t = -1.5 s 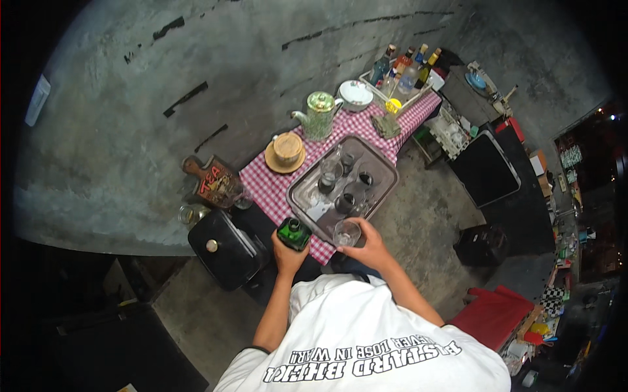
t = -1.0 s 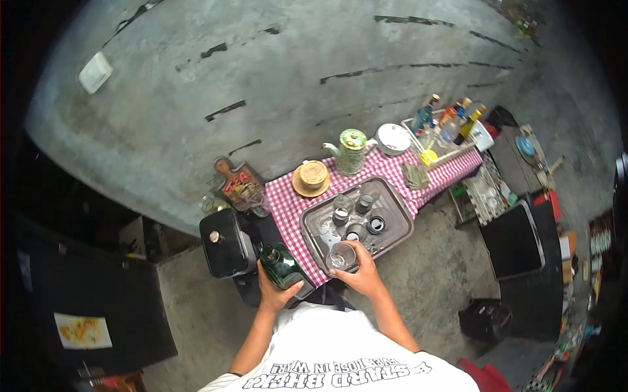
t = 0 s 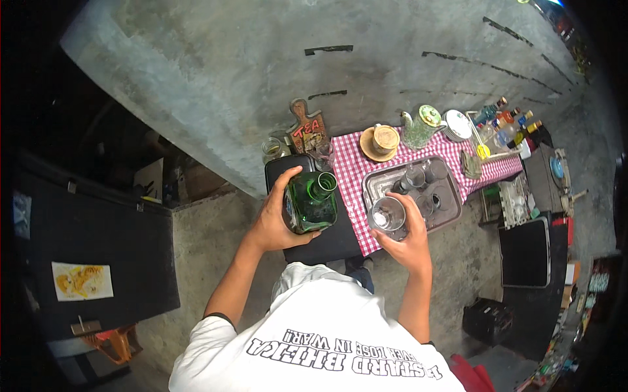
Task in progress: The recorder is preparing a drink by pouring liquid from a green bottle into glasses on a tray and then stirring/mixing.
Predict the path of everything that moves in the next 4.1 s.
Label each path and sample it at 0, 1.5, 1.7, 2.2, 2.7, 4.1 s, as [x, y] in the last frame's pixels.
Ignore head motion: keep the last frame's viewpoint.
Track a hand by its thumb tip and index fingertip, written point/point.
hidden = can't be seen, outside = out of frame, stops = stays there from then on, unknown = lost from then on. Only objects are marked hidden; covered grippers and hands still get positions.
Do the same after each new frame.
square green glass bottle: [310, 202] [333, 209] [333, 210] [335, 211] [335, 209] [336, 217]
small clear drinking glass: [388, 217] [376, 219] [377, 221] [374, 220] [371, 222] [372, 229]
left hand: [314, 234]/[296, 167] [320, 229]/[340, 181] [319, 230]/[341, 183] [321, 230]/[345, 186] [324, 227]/[345, 185] [321, 232]/[353, 198]
right hand: [373, 232]/[391, 196] [363, 232]/[381, 202] [363, 232]/[381, 203] [367, 234]/[379, 202] [350, 234]/[372, 206] [362, 237]/[374, 214]

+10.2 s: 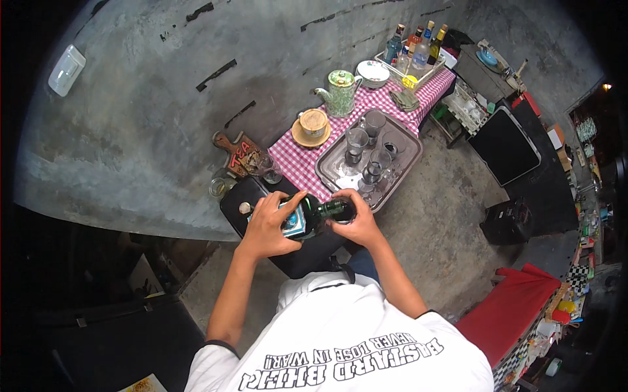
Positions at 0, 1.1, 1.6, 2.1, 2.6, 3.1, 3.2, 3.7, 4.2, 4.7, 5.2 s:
square green glass bottle: [301, 216] [378, 183] [371, 178] [367, 178] [347, 175] [328, 190] [328, 192] [324, 200] [329, 202] [327, 215] [326, 209]
small clear drinking glass: [341, 211] hidden [401, 183] [401, 168] [406, 157] [396, 153] [394, 153] [383, 167] [372, 179] [375, 193] [373, 188]
left hand: [295, 241]/[305, 192] [383, 217]/[362, 147] [373, 208]/[350, 143] [373, 208]/[351, 146] [365, 196]/[329, 154] [346, 202]/[310, 177] [345, 203]/[310, 181] [341, 207]/[310, 192] [343, 208]/[313, 193] [337, 225]/[308, 206] [336, 220]/[308, 200]
right hand: [328, 223]/[335, 198] [380, 190]/[393, 166] [376, 183]/[390, 161] [385, 172]/[399, 151] [389, 169]/[398, 142] [385, 168]/[387, 140] [382, 169]/[384, 142] [371, 182]/[374, 157] [357, 192]/[364, 167] [358, 202]/[370, 180] [357, 196]/[367, 174]

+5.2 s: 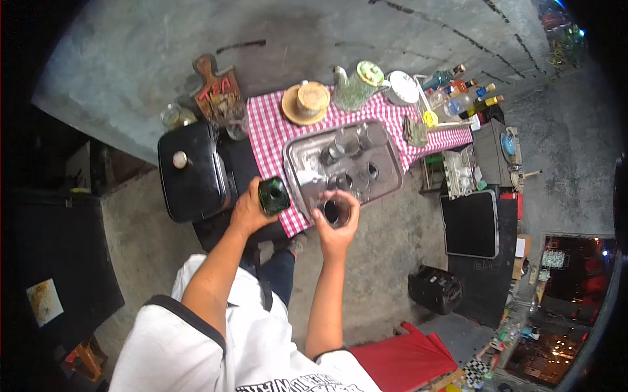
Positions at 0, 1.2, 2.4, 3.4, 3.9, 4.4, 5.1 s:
small clear drinking glass: [335, 211] [325, 205] [382, 167] [381, 190] [399, 151] [393, 140] [374, 144]
left hand: [277, 213]/[260, 177] [289, 218]/[287, 174] [373, 172]/[361, 156] [376, 202]/[364, 181] [395, 160]/[382, 146] [398, 154]/[380, 136] [376, 155]/[361, 143]
right hand: [312, 209]/[337, 192] [301, 206]/[330, 186] [374, 186]/[381, 146] [374, 212]/[384, 171] [401, 171]/[403, 136] [401, 152]/[395, 126] [381, 153]/[374, 132]

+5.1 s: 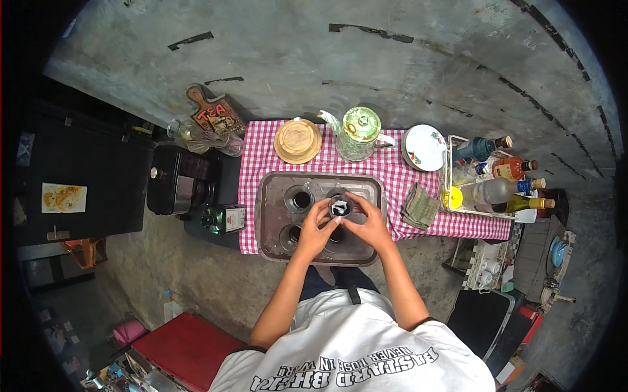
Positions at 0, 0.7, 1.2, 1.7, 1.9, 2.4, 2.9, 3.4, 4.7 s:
left hand: [338, 219]/[330, 200] [335, 212]/[331, 194] [334, 212]/[330, 194] [334, 210]/[330, 193] [333, 210]/[330, 193] [333, 208]/[330, 192] [332, 207]/[330, 192] [333, 204]/[331, 190] [334, 201]/[333, 187]
right hand: [340, 220]/[346, 193] [339, 216]/[347, 191] [339, 215]/[347, 190] [338, 213]/[347, 190] [338, 213]/[347, 191] [338, 211]/[347, 190] [338, 209]/[347, 191] [338, 206]/[348, 192] [338, 203]/[350, 189]

